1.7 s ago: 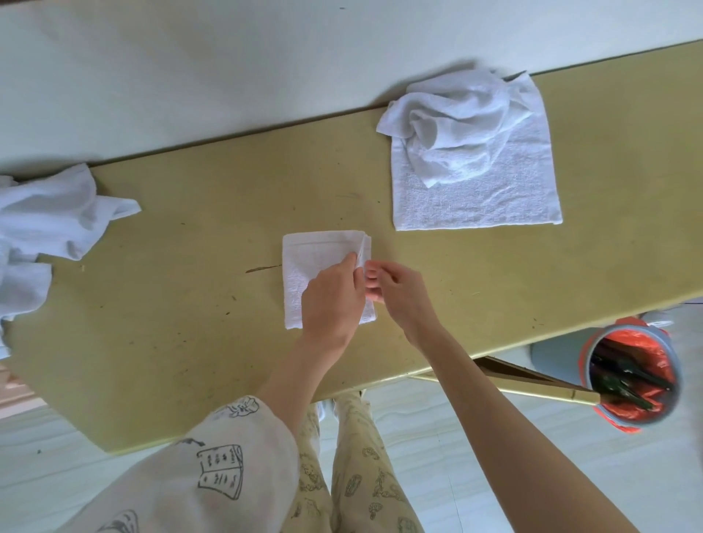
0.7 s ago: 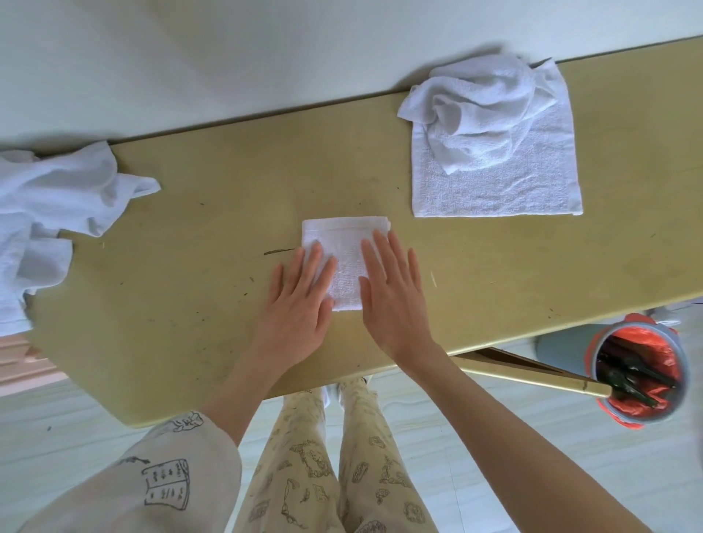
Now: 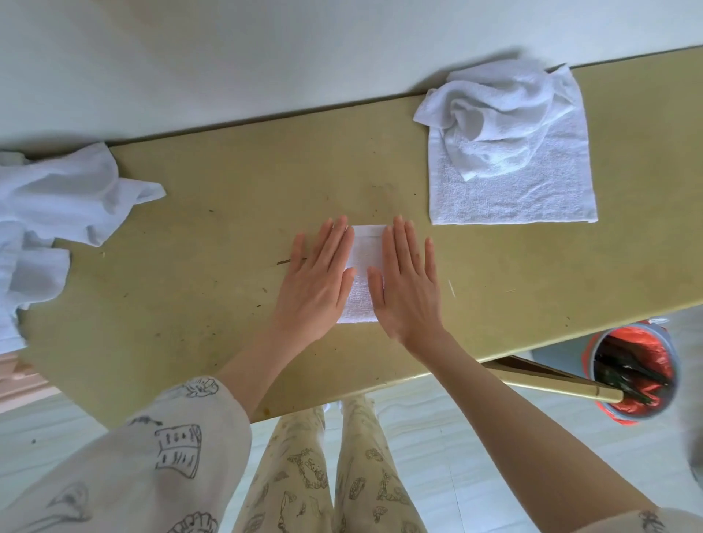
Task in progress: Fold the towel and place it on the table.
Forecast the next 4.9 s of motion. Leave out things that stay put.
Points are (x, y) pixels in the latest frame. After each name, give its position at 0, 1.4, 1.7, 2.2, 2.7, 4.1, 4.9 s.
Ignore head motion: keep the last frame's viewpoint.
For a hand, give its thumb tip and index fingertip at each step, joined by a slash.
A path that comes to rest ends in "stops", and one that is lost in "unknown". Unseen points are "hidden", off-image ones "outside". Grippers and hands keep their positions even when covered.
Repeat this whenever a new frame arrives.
white terry towel: (360, 274) (321, 328) (145, 434) hidden hidden hidden outside
left hand: (349, 265)/(341, 231) (299, 289)/(302, 256) (166, 362)/(150, 365) unknown
right hand: (375, 264)/(391, 230) (325, 292)/(327, 300) (210, 355)/(228, 359) unknown

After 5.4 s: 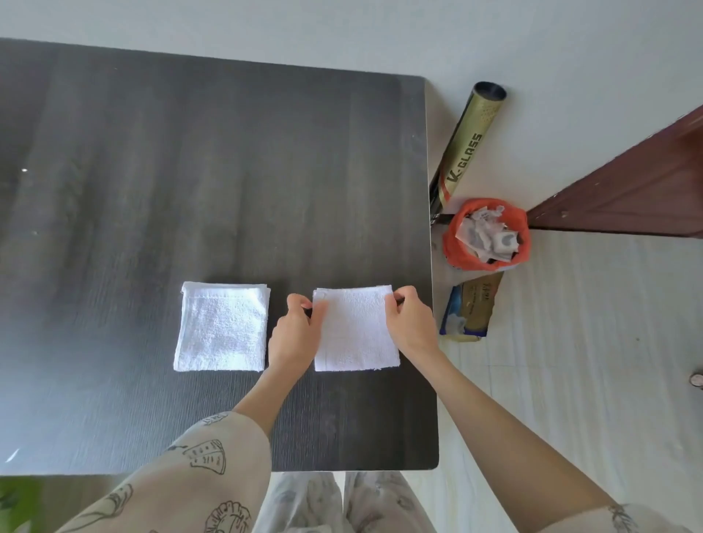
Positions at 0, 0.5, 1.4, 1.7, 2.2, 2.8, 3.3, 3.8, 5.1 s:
white terry towel: (355, 329) (380, 355) hidden hidden hidden hidden hidden hidden hidden
left hand: (320, 300)/(309, 309) (478, 364)/(478, 349) outside outside outside outside outside outside outside
right hand: (390, 292)/(393, 297) (576, 413)/(568, 397) outside outside outside outside outside outside outside

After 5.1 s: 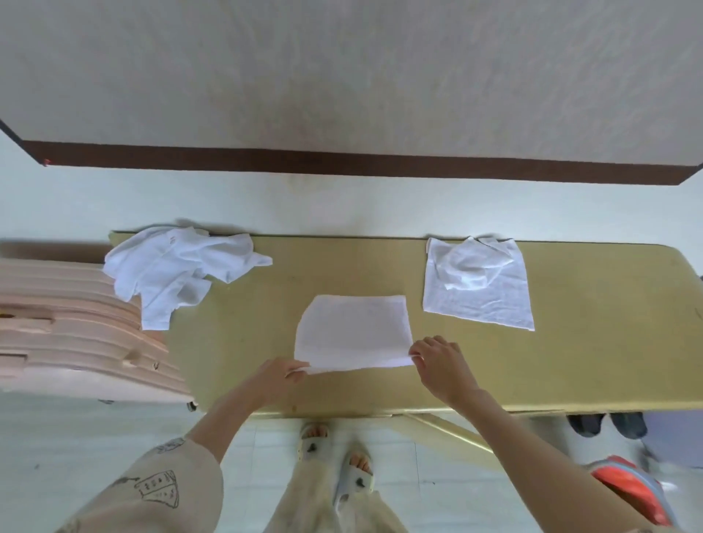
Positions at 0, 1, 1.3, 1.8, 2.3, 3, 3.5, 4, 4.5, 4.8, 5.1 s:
white terry towel: (355, 332) (358, 347) (359, 347) (359, 346) (359, 344) (352, 341) (351, 345) (354, 346) (355, 344) (353, 341) (358, 332)
left hand: (304, 371)/(308, 363) (306, 312)/(304, 320) (305, 311)/(301, 319) (305, 308)/(301, 322) (304, 306)/(300, 321) (317, 319)/(315, 302) (322, 336)/(317, 315) (307, 324)/(304, 309) (314, 320)/(311, 334) (308, 313)/(302, 321) (319, 295)/(316, 303)
right hand: (415, 348)/(407, 346) (409, 314)/(410, 315) (409, 311)/(410, 312) (410, 309)/(410, 311) (414, 307)/(415, 311) (383, 311)/(387, 302) (371, 338)/(378, 314) (370, 338)/(379, 313) (370, 337)/(379, 314) (370, 338)/(379, 315) (389, 320)/(388, 307)

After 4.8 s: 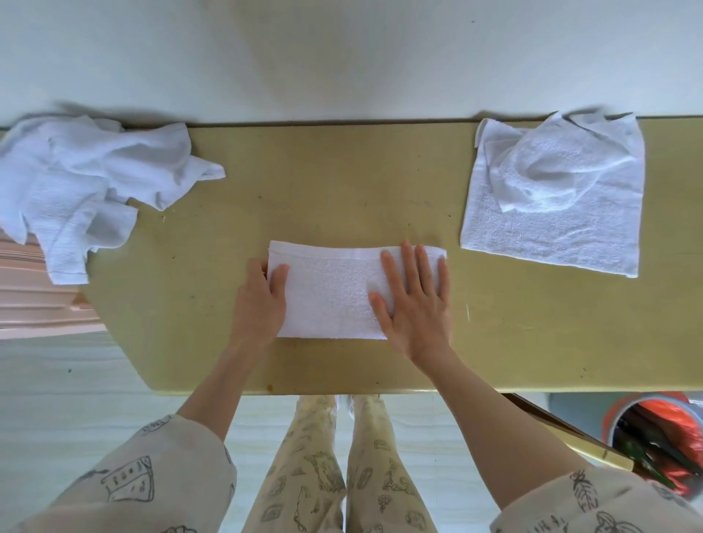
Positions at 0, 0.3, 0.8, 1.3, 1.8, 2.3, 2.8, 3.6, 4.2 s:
white terry towel: (351, 292) (357, 287) (395, 285) (401, 287) (399, 290) (393, 290) (389, 307) (281, 378) hidden
left hand: (278, 260)/(271, 272) (287, 240)/(284, 251) (426, 275)/(420, 267) (409, 280)/(416, 268) (374, 306)/(378, 270) (381, 288)/(379, 251) (375, 315)/(365, 282) (199, 437)/(183, 398) outside
right hand: (376, 291)/(391, 254) (405, 272)/(405, 247) (456, 285)/(438, 279) (453, 291)/(440, 288) (439, 291)/(439, 272) (408, 281)/(422, 251) (424, 297)/(436, 291) (254, 367)/(270, 376) unknown

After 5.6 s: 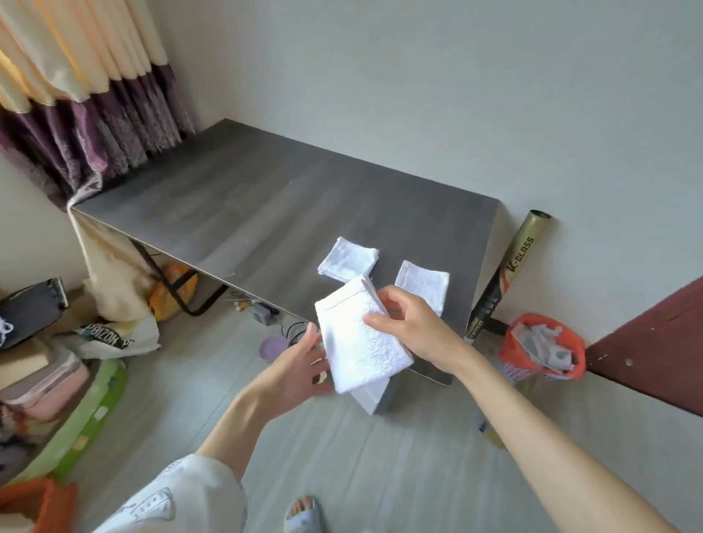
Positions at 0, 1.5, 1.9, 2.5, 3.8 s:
white terry towel: (360, 335) (349, 264) (353, 264) (353, 264) hidden
left hand: (317, 324)/(344, 336) (337, 246)/(333, 251) (326, 229)/(329, 230) (512, 378)/(525, 383) unknown
right hand: (363, 317)/(364, 310) (369, 260)/(371, 263) (382, 255)/(384, 261) (562, 482)/(568, 483) unknown

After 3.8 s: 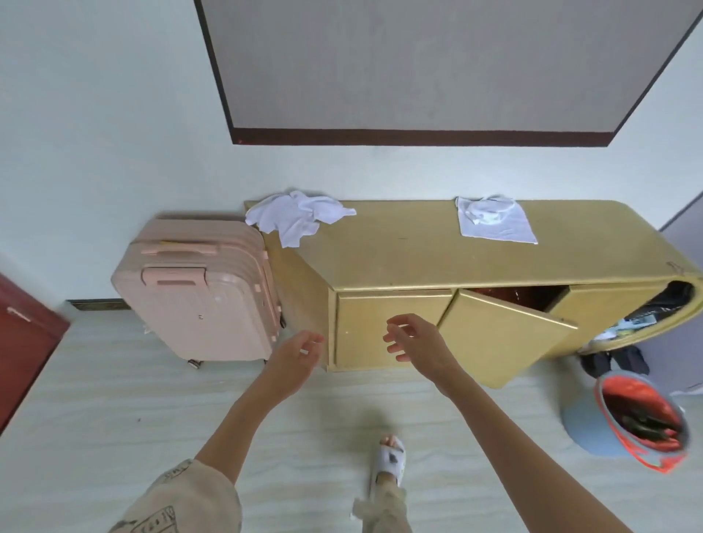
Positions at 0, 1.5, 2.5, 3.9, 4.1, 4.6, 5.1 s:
white terry towel: (292, 223) (293, 212) (381, 127) (420, 233) stops
left hand: (318, 342)/(325, 339) (305, 235)/(296, 232) (384, 89)/(389, 91) (389, 220)/(389, 221) stops
right hand: (390, 326)/(385, 324) (349, 255)/(352, 235) (407, 130)/(409, 139) (456, 232)/(453, 236) (452, 233)/(450, 236) (452, 233)/(452, 236) (446, 229)/(450, 227)

